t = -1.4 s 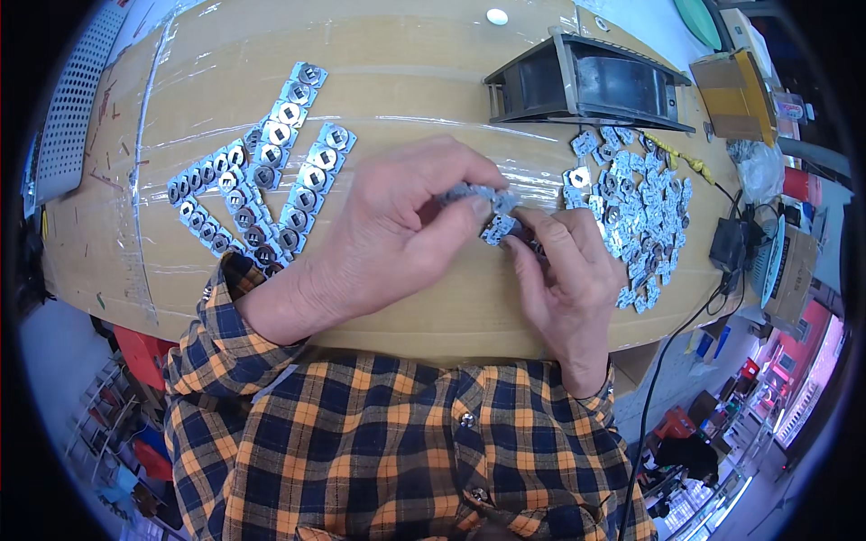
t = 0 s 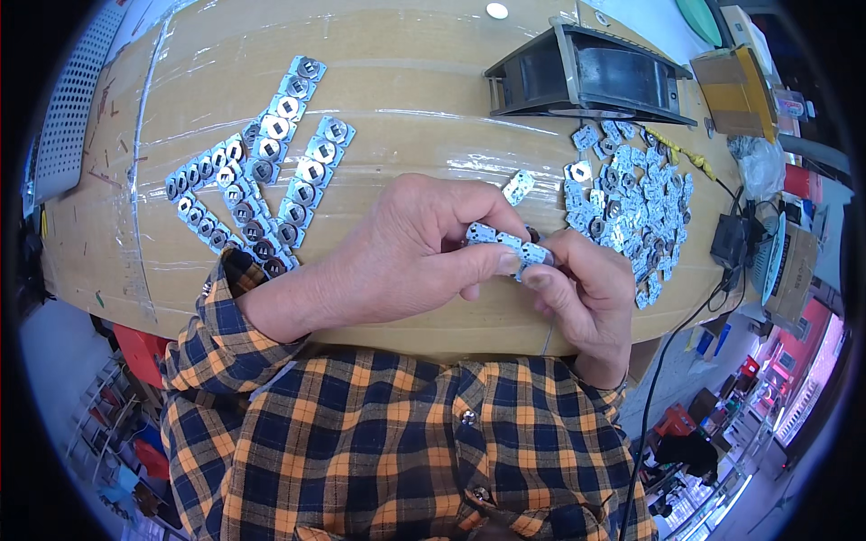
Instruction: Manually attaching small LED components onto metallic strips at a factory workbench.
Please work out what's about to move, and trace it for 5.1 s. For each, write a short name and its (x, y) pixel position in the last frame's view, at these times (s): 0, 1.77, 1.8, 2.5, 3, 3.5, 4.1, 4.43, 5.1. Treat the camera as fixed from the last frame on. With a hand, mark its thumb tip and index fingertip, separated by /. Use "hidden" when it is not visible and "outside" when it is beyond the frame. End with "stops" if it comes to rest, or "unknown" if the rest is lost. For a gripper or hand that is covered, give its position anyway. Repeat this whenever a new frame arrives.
short metallic LED strip: (509, 245) (513, 218) (515, 223) (528, 237) (524, 234) (515, 220) (526, 244) (521, 235) (521, 247)
left hand: (512, 260)/(521, 250) (495, 219)/(515, 196) (496, 223)/(515, 198) (510, 244)/(531, 217) (492, 232)/(521, 209) (500, 231)/(525, 208) (496, 246)/(521, 227) (506, 236)/(522, 212) (510, 243)/(520, 231)
right hand: (534, 263)/(532, 268) (563, 232)/(548, 240) (562, 235)/(545, 245) (562, 232)/(543, 269) (546, 230)/(535, 263) (576, 225)/(562, 261) (547, 234)/(537, 259) (565, 241)/(548, 257) (546, 240)/(524, 263)

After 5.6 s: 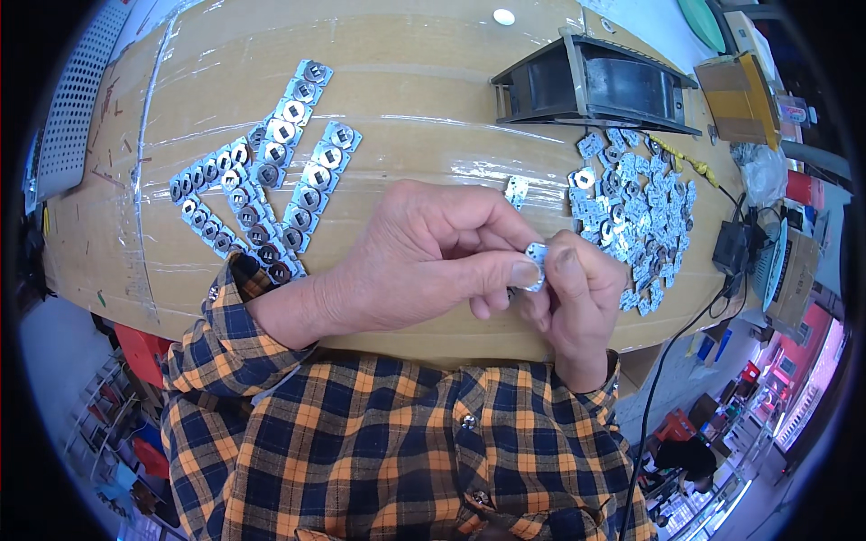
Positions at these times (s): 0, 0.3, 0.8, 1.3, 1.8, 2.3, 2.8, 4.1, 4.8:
short metallic LED strip: (533, 266) (536, 256) (547, 244) hidden hidden hidden hidden hidden hidden
long metallic LED strip: (315, 185) (315, 185) (315, 185) (341, 148) (448, 261) (457, 278) (469, 263) (503, 249) (467, 240)
left hand: (523, 264)/(534, 252) (520, 252)/(536, 243) (523, 263)/(519, 241) (337, 167)/(311, 145) (441, 228)/(453, 226) (479, 284)/(475, 274) (486, 280)/(500, 259) (472, 249)/(494, 232) (485, 248)/(491, 247)
right hand: (559, 247)/(531, 288) (569, 230)/(540, 280) (574, 228)/(548, 264) (461, 268)/(451, 281) (563, 235)/(534, 249) (518, 278)/(518, 298) (556, 243)/(535, 279) (546, 234)/(530, 267) (549, 255)/(550, 255)

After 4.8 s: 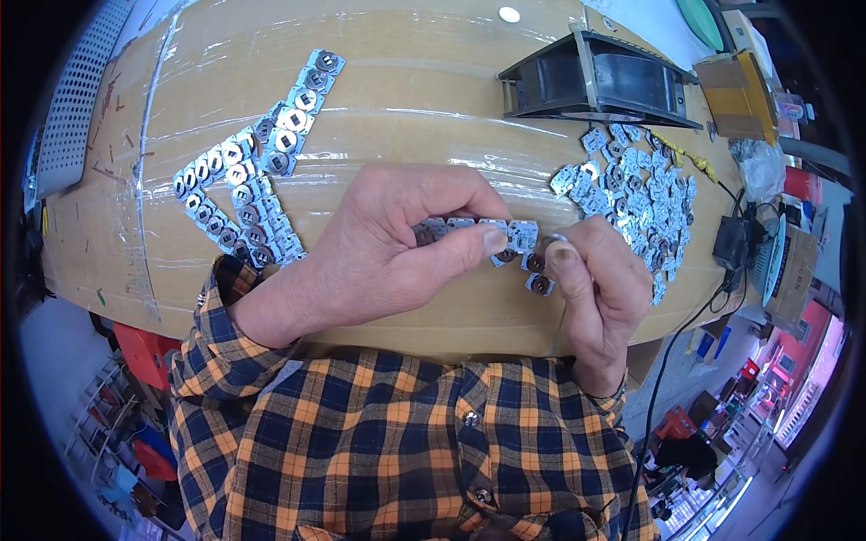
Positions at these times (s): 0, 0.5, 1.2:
long metallic LED strip: (474, 231) (487, 266) (469, 210)
left hand: (492, 239)/(497, 237) (502, 271)/(506, 268) (471, 220)/(487, 200)
right hand: (553, 245)/(553, 246) (539, 263)/(527, 289) (527, 242)/(516, 270)

